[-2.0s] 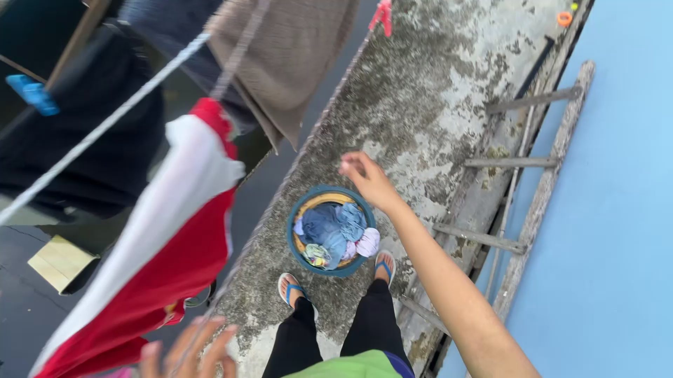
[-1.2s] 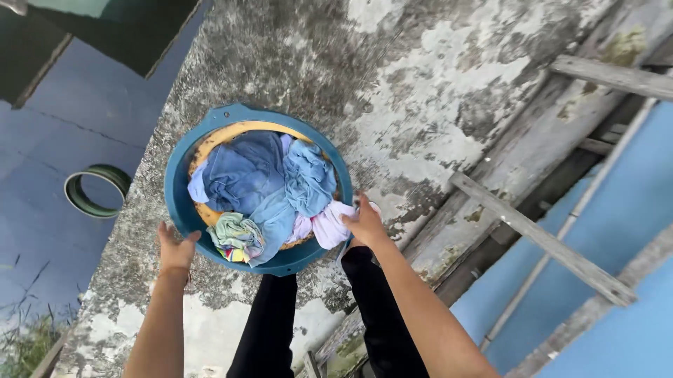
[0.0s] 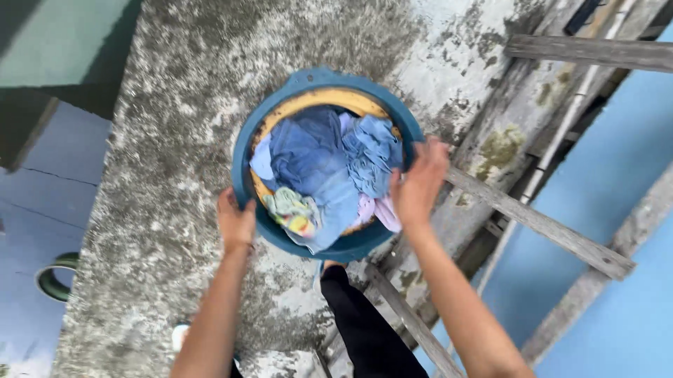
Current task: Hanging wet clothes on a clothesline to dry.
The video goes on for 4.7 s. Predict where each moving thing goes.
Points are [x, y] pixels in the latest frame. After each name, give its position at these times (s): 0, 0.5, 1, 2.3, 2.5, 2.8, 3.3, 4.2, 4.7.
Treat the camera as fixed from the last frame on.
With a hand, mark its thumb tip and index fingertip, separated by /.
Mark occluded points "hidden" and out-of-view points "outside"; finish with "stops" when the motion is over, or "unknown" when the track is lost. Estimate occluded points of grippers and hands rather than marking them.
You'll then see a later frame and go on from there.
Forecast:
light blue denim pants: [316, 163] [320, 173] [352, 219] hidden hidden hidden hidden hidden hidden
left hand: [254, 199]/[238, 185] [287, 240]/[276, 227] [296, 208]/[310, 210] unknown
right hand: [396, 170]/[421, 143] [342, 203]/[346, 181] [393, 259]/[381, 246] unknown

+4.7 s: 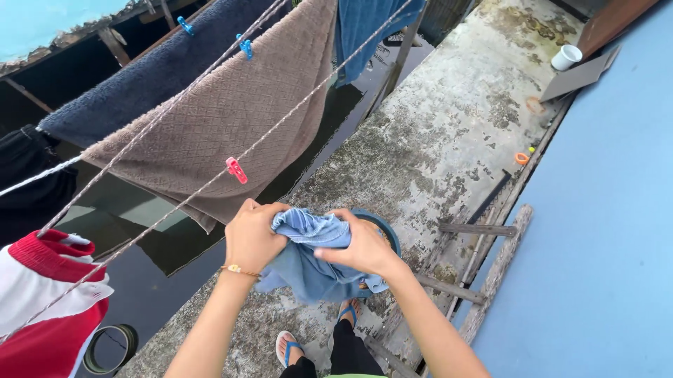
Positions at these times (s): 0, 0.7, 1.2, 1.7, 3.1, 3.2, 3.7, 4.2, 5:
light blue denim pants: [313, 255] [320, 250] [305, 258] [313, 241] [321, 264] [314, 263] [300, 268] [302, 279] [261, 306]
left hand: [285, 230]/[289, 210] [316, 211]/[309, 205] [295, 227]/[285, 228] [297, 224]/[287, 213] [305, 239]/[292, 230] [297, 239]/[289, 237] [310, 279]/[313, 262] [298, 265]/[291, 256] [262, 311]/[260, 292]
right hand: [323, 247]/[336, 216] [326, 237]/[337, 214] [316, 257]/[312, 245] [327, 226]/[323, 220] [332, 229]/[331, 220] [329, 235]/[326, 217] [329, 228]/[323, 227] [309, 249]/[311, 241] [280, 269]/[276, 263]

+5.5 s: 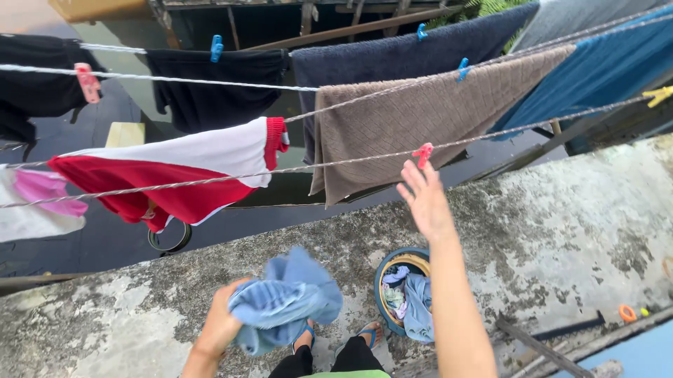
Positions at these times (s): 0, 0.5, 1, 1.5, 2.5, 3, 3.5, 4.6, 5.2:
light blue denim pants: [284, 302] [176, 349] [206, 312] [222, 220] [200, 253] [187, 278] [171, 321] outside outside
red clothespin: [424, 154] [406, 183] [253, 149] [336, 120] [237, 167] [134, 159] [134, 159] hidden hidden
left hand: [257, 304]/[262, 293] [160, 358]/[158, 339] [178, 303]/[128, 278] [200, 203]/[182, 187] [162, 242]/[131, 234] [170, 281]/[176, 262] [156, 322]/[154, 293] outside outside
right hand: [421, 170]/[421, 160] [423, 183]/[416, 169] [259, 157]/[249, 142] [339, 129]/[337, 121] [233, 186]/[238, 170] [223, 279]/[220, 265] [200, 325]/[195, 306] outside unknown

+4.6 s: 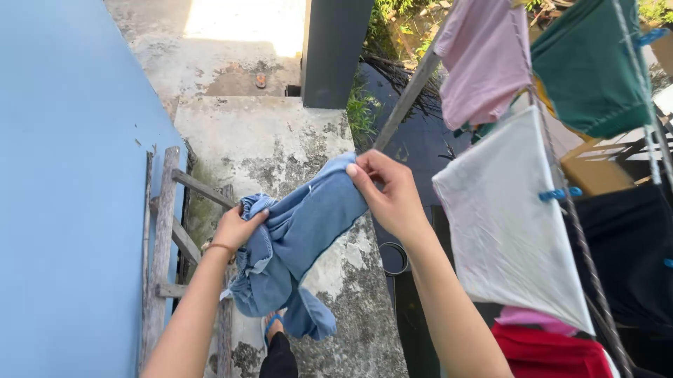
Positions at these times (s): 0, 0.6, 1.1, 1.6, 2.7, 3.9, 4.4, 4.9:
light blue denim pants: [289, 247] [256, 53] [282, 24] outside outside outside outside outside
left hand: [262, 209]/[251, 209] [223, 34]/[232, 40] outside outside outside outside outside outside
right hand: [350, 170]/[355, 177] outside [285, 17]/[285, 16] outside outside outside outside outside

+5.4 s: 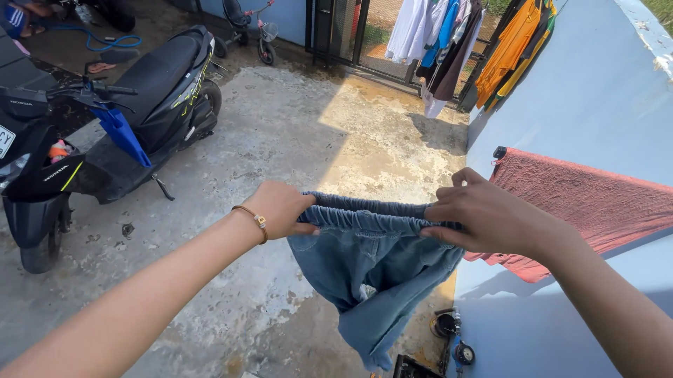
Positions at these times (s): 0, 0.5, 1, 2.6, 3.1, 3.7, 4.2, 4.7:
light blue denim pants: [373, 268] [371, 212] [354, 211] [401, 152] [433, 136] [550, 138] [656, 140] outside
left hand: [318, 239]/[302, 215] [311, 187]/[304, 181] [305, 148]/[315, 139] [361, 120]/[353, 114] [407, 98]/[399, 97] unknown
right hand: [426, 238]/[437, 229] [433, 176]/[454, 168] [410, 182]/[425, 150] [448, 132]/[452, 124] [560, 149]/[575, 145] unknown

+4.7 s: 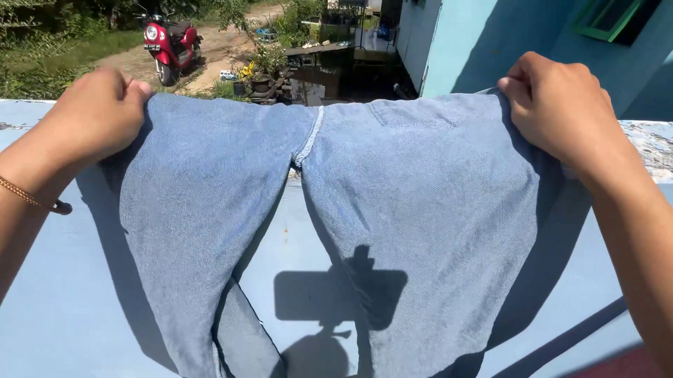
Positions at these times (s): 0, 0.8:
light blue denim pants: [336, 194] [319, 163]
left hand: [145, 86]/[127, 101] [103, 179]/[180, 187]
right hand: [507, 82]/[519, 80] [254, 135]/[244, 151]

